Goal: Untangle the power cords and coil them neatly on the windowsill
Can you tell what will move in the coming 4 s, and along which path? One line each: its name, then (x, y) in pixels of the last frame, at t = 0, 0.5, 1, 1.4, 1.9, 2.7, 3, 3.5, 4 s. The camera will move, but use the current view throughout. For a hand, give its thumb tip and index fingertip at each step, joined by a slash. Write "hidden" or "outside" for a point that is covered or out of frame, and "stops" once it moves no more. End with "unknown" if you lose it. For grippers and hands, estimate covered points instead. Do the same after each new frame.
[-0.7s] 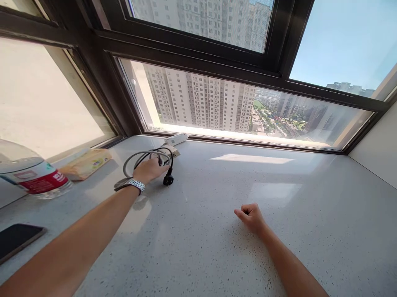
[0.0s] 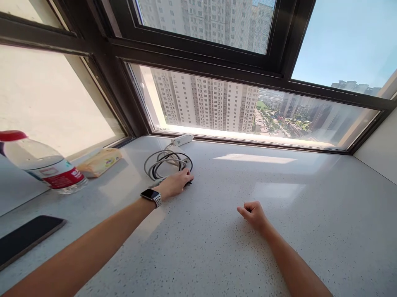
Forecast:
cream power strip with black cord: (175, 155) (180, 154) (179, 155) (179, 155) (179, 154) (179, 157) (178, 157) (182, 160) (183, 163)
left hand: (182, 186)/(191, 182) (141, 135)/(135, 121) (152, 175)/(148, 178) (180, 207)/(169, 211) (189, 172)/(191, 175) (189, 178)/(186, 181) (190, 175)/(186, 182) (190, 181)/(187, 183) (186, 176)/(187, 181)
right hand: (238, 208)/(251, 214) (239, 208)/(252, 214) (239, 208)/(251, 214) (239, 208)/(251, 215) (209, 227)/(210, 215) (191, 223)/(193, 223) (191, 222)/(193, 223) (199, 207)/(199, 212) (206, 200)/(206, 203)

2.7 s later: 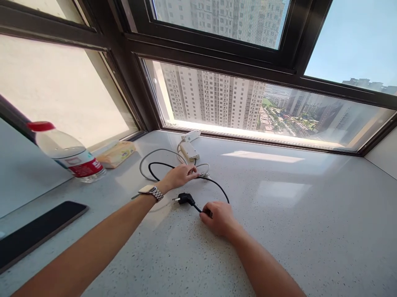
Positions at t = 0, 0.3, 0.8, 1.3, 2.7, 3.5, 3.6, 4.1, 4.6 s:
cream power strip with black cord: (189, 152) (189, 151) (192, 155) (193, 158) (192, 153) (193, 153) (192, 154) (193, 154) (197, 154)
white power strip with grey cord: (192, 136) (191, 136) (191, 137) (191, 137) (189, 138) (186, 138) stops
left hand: (198, 173)/(195, 176) (199, 170)/(196, 176) (200, 176)/(197, 177) (197, 170)/(197, 175) (59, 141)/(55, 138) (143, 213)/(146, 207) (155, 210)/(156, 202) (187, 202)/(190, 204) (202, 197)/(205, 196)
right hand: (201, 215)/(202, 216) (201, 214)/(202, 216) (208, 201)/(208, 205) (216, 194)/(215, 198) (231, 186)/(226, 195) (211, 202)/(212, 192) (194, 214)/(194, 199) (207, 195)/(212, 181) (220, 186)/(220, 185)

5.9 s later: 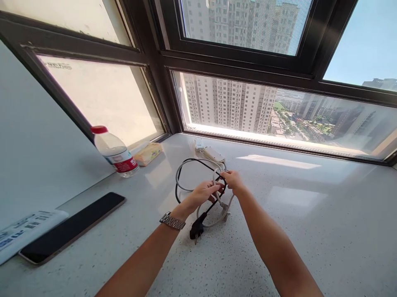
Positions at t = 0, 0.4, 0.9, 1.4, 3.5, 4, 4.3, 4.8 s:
cream power strip with black cord: (213, 155) (214, 155) (218, 157) (221, 157) (315, 188) (326, 191) (325, 182) (319, 191)
white power strip with grey cord: (199, 146) (199, 145) (199, 147) (200, 148) (183, 140) stops
left hand: (223, 186)/(223, 189) (223, 185)/(221, 190) (219, 176)/(219, 177) (226, 178)/(223, 180) (196, 149)/(189, 146) (271, 156)/(285, 167) (218, 152)/(218, 156) (175, 140)/(197, 146)
right hand: (217, 172)/(222, 178) (217, 171)/(222, 169) (223, 175)/(224, 175) (232, 175)/(233, 176) (363, 199)/(373, 198) (293, 169)/(287, 177) (325, 164)/(326, 174) outside/(393, 174)

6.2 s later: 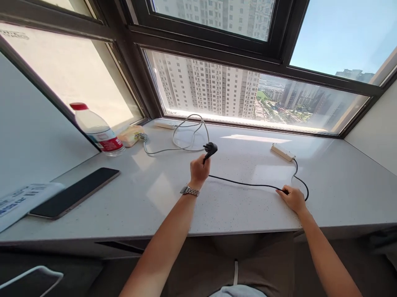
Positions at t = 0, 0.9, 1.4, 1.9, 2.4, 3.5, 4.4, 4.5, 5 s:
cream power strip with black cord: (283, 153) (283, 155) (283, 152) (284, 154) (285, 164) (285, 172) (258, 179) (262, 173) (249, 166)
left hand: (207, 158)/(204, 166) (235, 173)/(228, 183) (248, 176)/(247, 179) (246, 175)/(251, 174) (210, 156)/(214, 157) (235, 160)/(235, 168) (170, 129)/(182, 137) (183, 132)/(192, 139) (241, 162)/(227, 170)
right hand: (278, 188)/(285, 195) (274, 189)/(270, 187) (247, 183)/(245, 184) (246, 179)/(250, 185) (257, 175)/(262, 179) (252, 172)/(255, 182) (250, 186)/(253, 174) (252, 178)/(259, 173) (258, 158)/(243, 160)

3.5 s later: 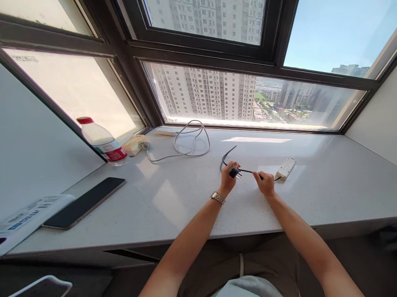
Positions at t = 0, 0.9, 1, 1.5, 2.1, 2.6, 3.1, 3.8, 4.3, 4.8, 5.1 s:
cream power strip with black cord: (285, 170) (259, 178) (262, 172) (250, 164) (245, 170) (247, 173) (242, 176) (293, 175) (315, 174) (315, 170) (315, 170)
left hand: (236, 161)/(237, 169) (171, 134)/(183, 142) (184, 136)/(193, 143) (242, 162)/(229, 172) (245, 182)/(237, 184) (248, 175)/(243, 179) (235, 163)/(234, 171) (239, 168)/(241, 170) (242, 169)/(243, 170) (198, 154)/(190, 150) (190, 154)/(187, 159)
right hand: (254, 172)/(257, 182) (253, 186)/(256, 174) (254, 178)/(261, 173) (259, 158)/(244, 160) (240, 166)/(241, 167) (241, 166)/(239, 172) (237, 169)/(234, 169) unknown

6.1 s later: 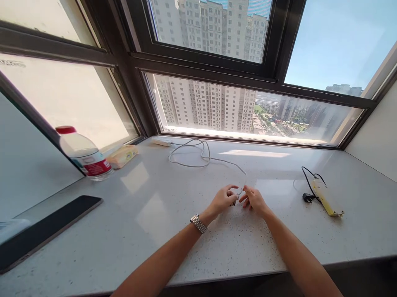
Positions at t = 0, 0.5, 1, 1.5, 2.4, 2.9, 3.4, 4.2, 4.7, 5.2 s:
white power strip with grey cord: (161, 143) (163, 143) (184, 148) (199, 156) (202, 155) (204, 156) (208, 155) (213, 165) (225, 172) (229, 169)
left hand: (239, 197)/(239, 190) (260, 225)/(264, 212) (182, 172)/(196, 180) (212, 169)/(204, 179) (244, 212)/(246, 212) (243, 205)/(249, 206) (239, 192)/(239, 192) unknown
right hand: (243, 185)/(240, 191) (243, 194)/(239, 191) (259, 179)/(263, 191) (249, 188)/(262, 195) (259, 180)/(242, 179) (260, 180)/(241, 181) (233, 213)/(229, 186) (253, 190)/(248, 193) (267, 183)/(269, 177) (271, 176)/(266, 178)

